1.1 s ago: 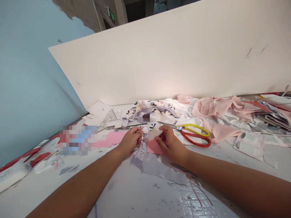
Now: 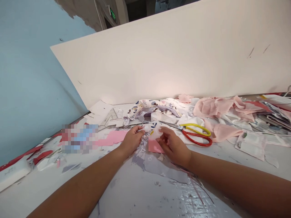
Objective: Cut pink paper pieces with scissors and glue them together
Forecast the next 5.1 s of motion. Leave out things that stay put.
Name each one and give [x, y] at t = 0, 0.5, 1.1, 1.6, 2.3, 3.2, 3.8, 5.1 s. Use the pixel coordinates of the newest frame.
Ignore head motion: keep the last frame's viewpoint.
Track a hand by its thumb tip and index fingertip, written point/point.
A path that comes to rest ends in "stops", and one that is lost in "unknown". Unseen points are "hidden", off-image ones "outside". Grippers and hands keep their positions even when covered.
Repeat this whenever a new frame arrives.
small white floral fabric piece: [153, 130] [154, 130] [154, 130] [156, 130] [158, 126] [152, 131] [153, 129] [156, 129]
right hand: [160, 140]/[159, 132] [161, 137]/[160, 130] [161, 138]/[161, 131] [164, 133]/[165, 126] [175, 118]/[177, 120] [161, 135]/[155, 129] [161, 135]/[158, 127] [163, 135]/[165, 127]

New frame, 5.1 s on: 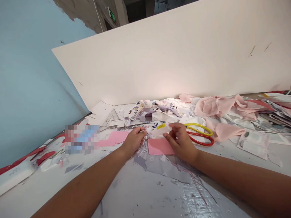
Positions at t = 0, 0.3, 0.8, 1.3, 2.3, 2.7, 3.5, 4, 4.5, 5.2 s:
small white floral fabric piece: [157, 129] [156, 130] [156, 131] [157, 129] [159, 129] [156, 127] [149, 134] [151, 133] [153, 131] [150, 130]
left hand: [146, 131]/[146, 133] [145, 132]/[146, 133] [145, 130]/[146, 133] [145, 130]/[146, 134] [148, 133]/[149, 136] [142, 130]/[143, 129] [142, 131]/[140, 129] [151, 139]/[154, 131] [150, 139]/[151, 131] [147, 136]/[146, 128]
right hand: [164, 135]/[166, 127] [163, 136]/[164, 130] [164, 136]/[165, 129] [167, 129]/[169, 126] [170, 127]/[173, 123] [165, 130]/[162, 119] [157, 139]/[150, 129] [157, 137]/[152, 126] [160, 139]/[156, 126] [161, 139]/[155, 137]

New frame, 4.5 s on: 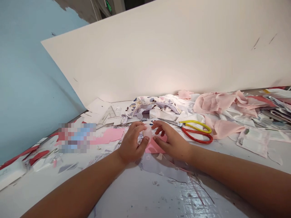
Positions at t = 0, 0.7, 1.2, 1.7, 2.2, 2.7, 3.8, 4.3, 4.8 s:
small white floral fabric piece: [149, 129] [147, 128] [142, 129] [140, 128] [140, 128] [140, 128] [141, 128] [138, 127] [137, 126]
small white paper scrap with thin strip: hidden hidden hidden [149, 121] [154, 113] [155, 114] [154, 137] stops
left hand: [146, 137]/[148, 129] [144, 134]/[142, 126] [141, 132]/[138, 124] [137, 129]/[133, 123] [137, 130]/[134, 123] [138, 130]/[135, 123] [137, 127]/[133, 124] [134, 125]/[131, 124] [133, 124]/[130, 124]
right hand: [157, 138]/[153, 124] [159, 137]/[152, 135] [146, 135]/[143, 133] [148, 123]/[149, 119] [159, 117]/[158, 111] [159, 117]/[159, 114] [150, 141]/[153, 137] [153, 134]/[156, 133] [154, 133]/[157, 133]

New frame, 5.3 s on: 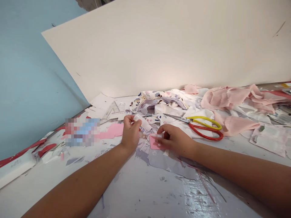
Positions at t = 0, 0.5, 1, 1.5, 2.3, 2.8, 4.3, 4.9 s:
small white paper scrap with thin strip: [158, 137] [158, 143] [159, 142] [161, 132] [161, 129] [161, 131] [163, 128] [157, 138]
right hand: [157, 138]/[160, 137] [158, 142]/[159, 140] [158, 144]/[160, 141] [159, 133]/[164, 130] [161, 133]/[159, 129] [161, 130]/[161, 130] [164, 127]/[163, 125] [160, 140]/[158, 138]

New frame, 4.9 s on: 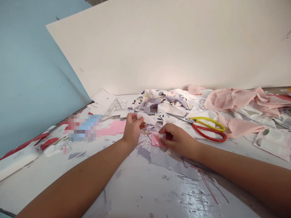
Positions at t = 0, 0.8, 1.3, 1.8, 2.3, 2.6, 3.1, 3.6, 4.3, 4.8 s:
small white floral fabric piece: [147, 119] [147, 120] [147, 120] [147, 120] [148, 121] [148, 121] [152, 123] [152, 124] [147, 120] [147, 120]
small white paper scrap with thin strip: [160, 136] [158, 139] [159, 137] [161, 134] [167, 127] [168, 125] [164, 126] [163, 124] [163, 119] [161, 121]
left hand: [143, 117]/[138, 117] [144, 118]/[139, 118] [144, 119]/[139, 118] [144, 118]/[140, 118] [148, 123]/[143, 119] [148, 126]/[145, 120] [159, 130]/[162, 130] [162, 134]/[161, 134] [155, 125]/[154, 131] [160, 129]/[160, 136]
right hand: [163, 139]/[160, 137] [161, 138]/[161, 140] [161, 139]/[160, 139] [161, 134]/[161, 134] [168, 123]/[165, 126] [169, 121]/[166, 126] [165, 124]/[165, 126] [166, 122]/[166, 122] [166, 124]/[169, 119] [165, 123]/[165, 127]

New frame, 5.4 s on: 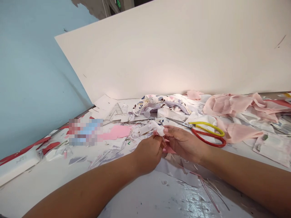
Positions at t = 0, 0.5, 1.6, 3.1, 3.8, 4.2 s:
small white floral fabric piece: [145, 128] [145, 128] [145, 128] [145, 128] [151, 127] [157, 126]
small white paper scrap with thin strip: [160, 130] [165, 123] [158, 137] hidden hidden [172, 131]
left hand: [161, 146]/[163, 149] [164, 140]/[164, 145] [149, 135]/[152, 138] [150, 137]/[152, 139] [141, 129]/[146, 127] [155, 135]/[152, 135]
right hand: [162, 129]/[161, 131] [168, 121]/[168, 125] [162, 140]/[163, 140] [164, 151]/[168, 152] [167, 141]/[167, 140] [167, 134]/[167, 131]

